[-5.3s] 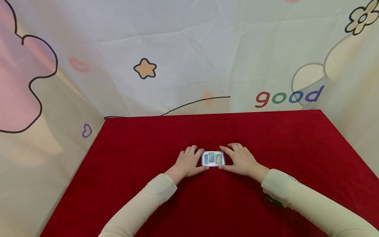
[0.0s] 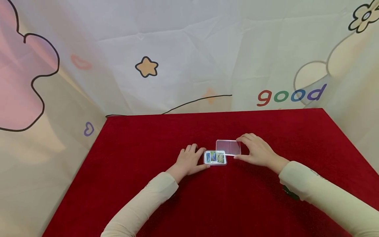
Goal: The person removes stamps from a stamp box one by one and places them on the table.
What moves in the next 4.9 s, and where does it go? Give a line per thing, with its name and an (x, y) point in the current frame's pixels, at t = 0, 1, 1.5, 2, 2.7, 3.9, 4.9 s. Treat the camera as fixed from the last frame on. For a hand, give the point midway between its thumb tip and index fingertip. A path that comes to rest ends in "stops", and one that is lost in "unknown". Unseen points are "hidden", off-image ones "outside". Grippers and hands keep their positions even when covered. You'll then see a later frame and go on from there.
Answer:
clear plastic box lid: (228, 147) (240, 153) (241, 155) (244, 155) (243, 156) (240, 155) (240, 155)
right hand: (235, 147) (245, 152) (247, 153) (248, 154) (248, 153) (246, 150) (233, 151)

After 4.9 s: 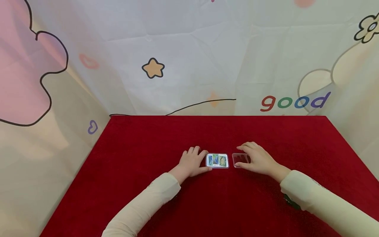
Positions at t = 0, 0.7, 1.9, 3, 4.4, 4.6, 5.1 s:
right hand: (235, 154) (226, 155) (221, 158) (221, 157) (220, 156) (220, 154) (223, 152)

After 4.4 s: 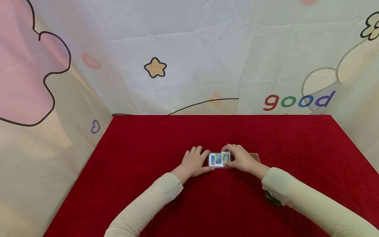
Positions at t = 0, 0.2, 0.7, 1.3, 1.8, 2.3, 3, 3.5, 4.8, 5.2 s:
yellow-green picture stamp: (226, 158) (225, 158) (226, 157) (228, 155) (230, 154) (233, 154) (230, 169) (226, 177) (225, 181) (224, 182)
right hand: (223, 156) (222, 154) (226, 151) (229, 152) (230, 151) (232, 151) (229, 164) (227, 171) (226, 176) (226, 176)

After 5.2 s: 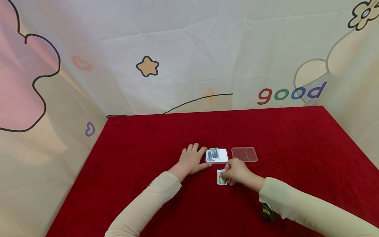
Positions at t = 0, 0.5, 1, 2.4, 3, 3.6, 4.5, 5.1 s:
right hand: (223, 172) (224, 170) (223, 170) (224, 159) (222, 154) (220, 150) (218, 149) (217, 149)

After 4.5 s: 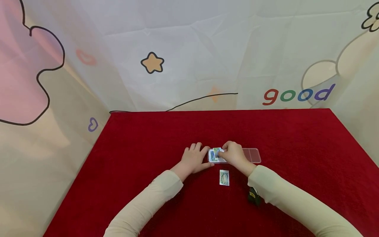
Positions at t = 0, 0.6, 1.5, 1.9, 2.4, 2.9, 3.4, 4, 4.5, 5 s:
blue-green landscape stamp: (217, 153) (217, 153) (217, 152) (216, 153) (216, 153) (218, 153) (221, 151) (223, 152) (225, 153) (229, 155)
right hand: (221, 149) (220, 148) (218, 149) (219, 149) (220, 149) (220, 148) (223, 146) (225, 147) (227, 149) (229, 151)

